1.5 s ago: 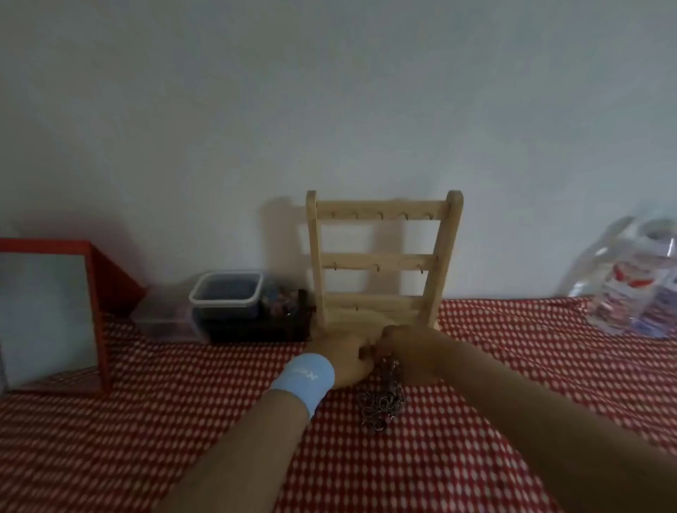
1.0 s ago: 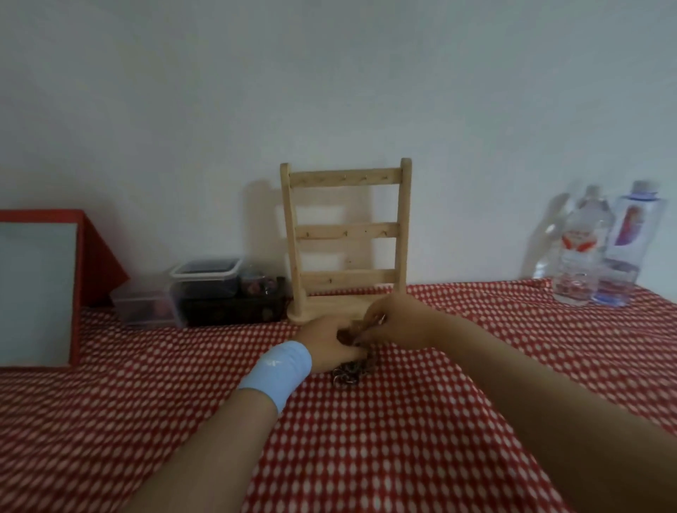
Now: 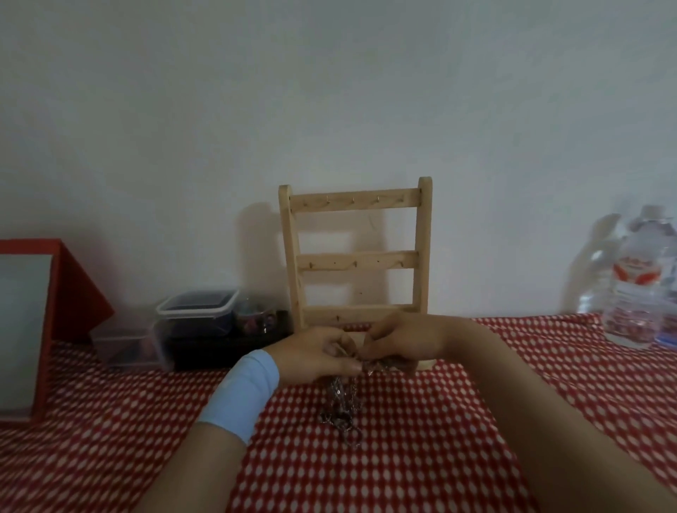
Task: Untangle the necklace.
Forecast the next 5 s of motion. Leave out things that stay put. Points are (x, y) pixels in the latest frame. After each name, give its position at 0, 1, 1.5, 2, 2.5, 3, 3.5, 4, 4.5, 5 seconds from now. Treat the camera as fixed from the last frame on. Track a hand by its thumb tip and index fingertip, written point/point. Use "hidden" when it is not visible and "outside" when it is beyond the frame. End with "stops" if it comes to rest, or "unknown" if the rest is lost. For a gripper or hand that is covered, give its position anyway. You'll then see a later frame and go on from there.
chunky silver chain: (341, 407) (291, 410) stops
thin rose-gold necklace: (379, 366) (361, 314) (353, 328) (341, 342) (332, 347) (344, 327) (347, 332) (354, 332) (345, 325) (344, 327)
left hand: (366, 368)/(363, 363) (306, 371)/(305, 371) (352, 339)/(356, 323) (342, 320)/(340, 340) (345, 323)/(345, 333) (347, 306)/(353, 319) (346, 302)/(360, 318) (350, 304)/(346, 316) (340, 305)/(344, 317) (344, 308)/(346, 315)
right hand: (358, 351)/(371, 366) (363, 310)/(351, 326) (363, 344)/(342, 329) (352, 334)/(356, 348) (347, 330)/(347, 341) (357, 311)/(343, 317) (360, 297)/(357, 302) (348, 311)/(348, 326) (361, 328)/(346, 326) (368, 309)/(353, 298)

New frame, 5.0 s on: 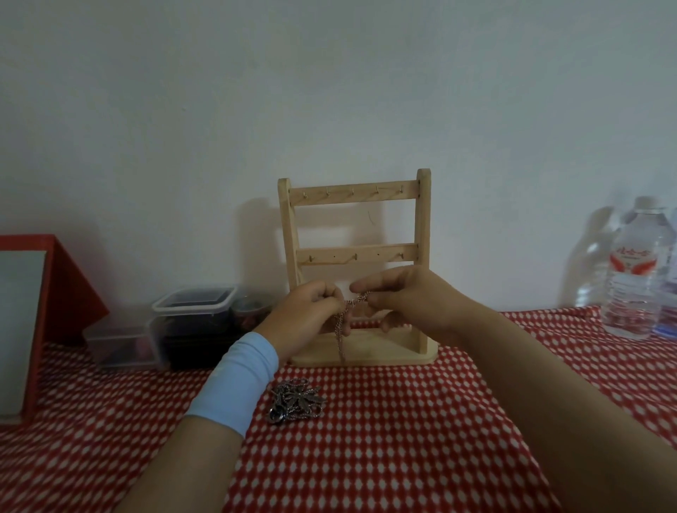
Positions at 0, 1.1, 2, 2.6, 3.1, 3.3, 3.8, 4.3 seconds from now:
thin rose-gold necklace: (345, 318) (351, 329) (353, 324) (365, 314) (347, 302) (358, 312) (343, 300) (364, 363)
left hand: (345, 300)/(347, 307) (349, 297)/(353, 299) (347, 281)/(348, 306) (348, 294)/(353, 286) (340, 270)/(358, 289) (352, 285)/(360, 288) (338, 283)/(340, 282) (355, 331)/(366, 334)
right hand: (370, 300)/(354, 290) (355, 295)/(356, 304) (354, 297)/(345, 315) (358, 285)/(353, 309) (357, 272)/(353, 301) (357, 266)/(349, 291) (344, 331)/(336, 326) (357, 324)/(374, 343)

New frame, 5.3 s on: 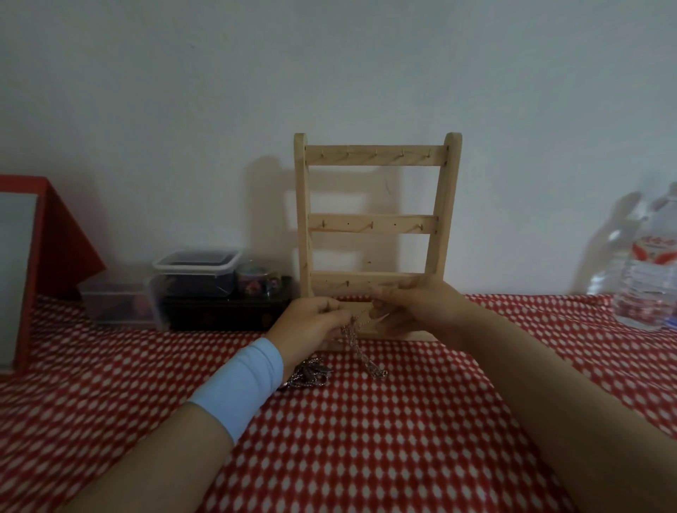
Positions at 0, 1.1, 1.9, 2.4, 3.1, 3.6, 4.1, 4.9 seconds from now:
thin rose-gold necklace: (358, 342) (350, 326) (358, 335) (348, 302) (371, 300) (359, 310) (354, 309) (356, 341)
left hand: (349, 313)/(354, 321) (348, 282)/(339, 278) (355, 289)/(361, 286) (326, 271)/(332, 270) (354, 279)/(352, 287) (356, 295)/(364, 300) (350, 299)/(361, 303) (358, 308)/(369, 320)
right hand: (374, 289)/(371, 302) (348, 294)/(345, 313) (359, 274)/(347, 304) (383, 268)/(372, 281) (385, 251)/(377, 260) (370, 291)/(380, 301) (359, 293)/(356, 298) (360, 307)/(357, 322)

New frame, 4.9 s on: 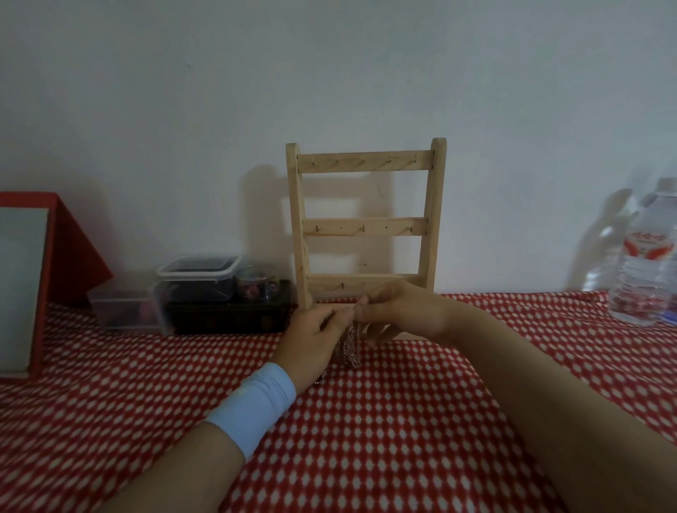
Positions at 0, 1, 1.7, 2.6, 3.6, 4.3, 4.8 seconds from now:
thin rose-gold necklace: (350, 341) (346, 334) (363, 325) (367, 324) (382, 335) (347, 326) (353, 312)
left hand: (351, 309)/(362, 320) (335, 294)/(353, 308) (354, 307)/(350, 303) (362, 314)/(365, 311) (364, 317)/(372, 318) (344, 298)/(360, 305) (352, 329)/(353, 305)
right hand: (353, 308)/(350, 323) (355, 305)/(351, 320) (351, 294)/(345, 313) (350, 280)/(367, 316) (366, 285)/(347, 285) (358, 295)/(363, 312) (377, 273)/(365, 288)

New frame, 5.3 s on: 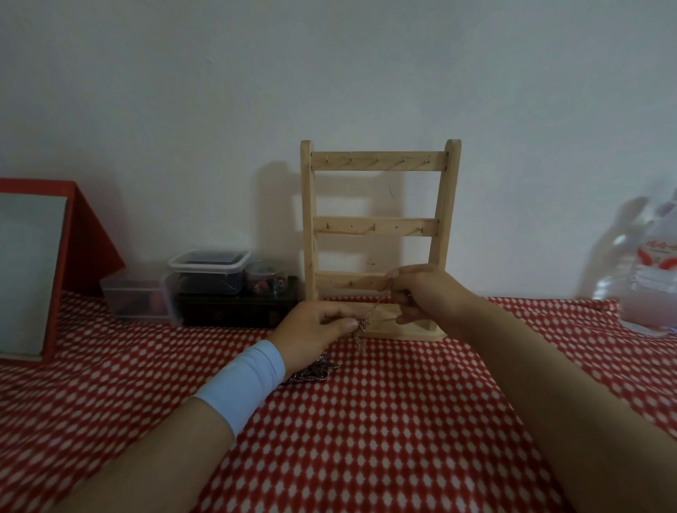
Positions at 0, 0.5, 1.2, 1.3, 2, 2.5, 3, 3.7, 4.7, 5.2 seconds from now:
thin rose-gold necklace: (362, 324) (365, 324) (362, 325) (363, 324) (357, 324) (361, 299) (371, 325) (356, 320) (366, 317) (366, 311)
left hand: (357, 320)/(372, 313) (347, 299)/(350, 318) (352, 279)/(366, 292) (356, 281)/(369, 295) (353, 290)/(367, 296) (317, 292)/(325, 301) (370, 318)/(375, 312) (351, 303)/(366, 305) (352, 291)/(357, 293) (360, 296)/(355, 282)
right hand: (396, 287)/(378, 291) (389, 300)/(373, 310) (367, 288)/(350, 285) (362, 292)/(352, 286) (351, 287)/(354, 297) (386, 262)/(379, 278) (370, 270)/(366, 285) (361, 306)/(363, 304) (353, 298)/(356, 300) (360, 283)/(356, 294)

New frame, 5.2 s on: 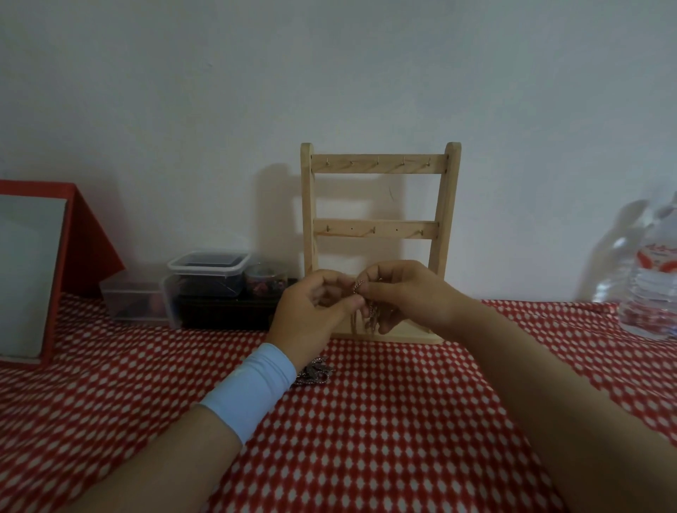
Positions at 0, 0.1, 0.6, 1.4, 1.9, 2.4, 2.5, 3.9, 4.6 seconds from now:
thin rose-gold necklace: (366, 314) (367, 320) (357, 322) (362, 315) (353, 312) (351, 318) (353, 320) (344, 321) (328, 320)
left hand: (360, 299)/(355, 285) (354, 299)/(356, 287) (345, 297)/(347, 290) (354, 303)/(358, 295) (334, 292)/(344, 303) (335, 295)/(353, 296) (340, 296)/(358, 297) (351, 302)/(367, 312) (347, 301)/(356, 302)
right hand: (360, 286)/(356, 297) (359, 291)/(355, 299) (353, 297)/(356, 311) (358, 296)/(365, 299) (362, 291)/(353, 296) (351, 302)/(354, 319) (348, 302)/(351, 322) (382, 280)/(364, 278) (386, 317)/(374, 322)

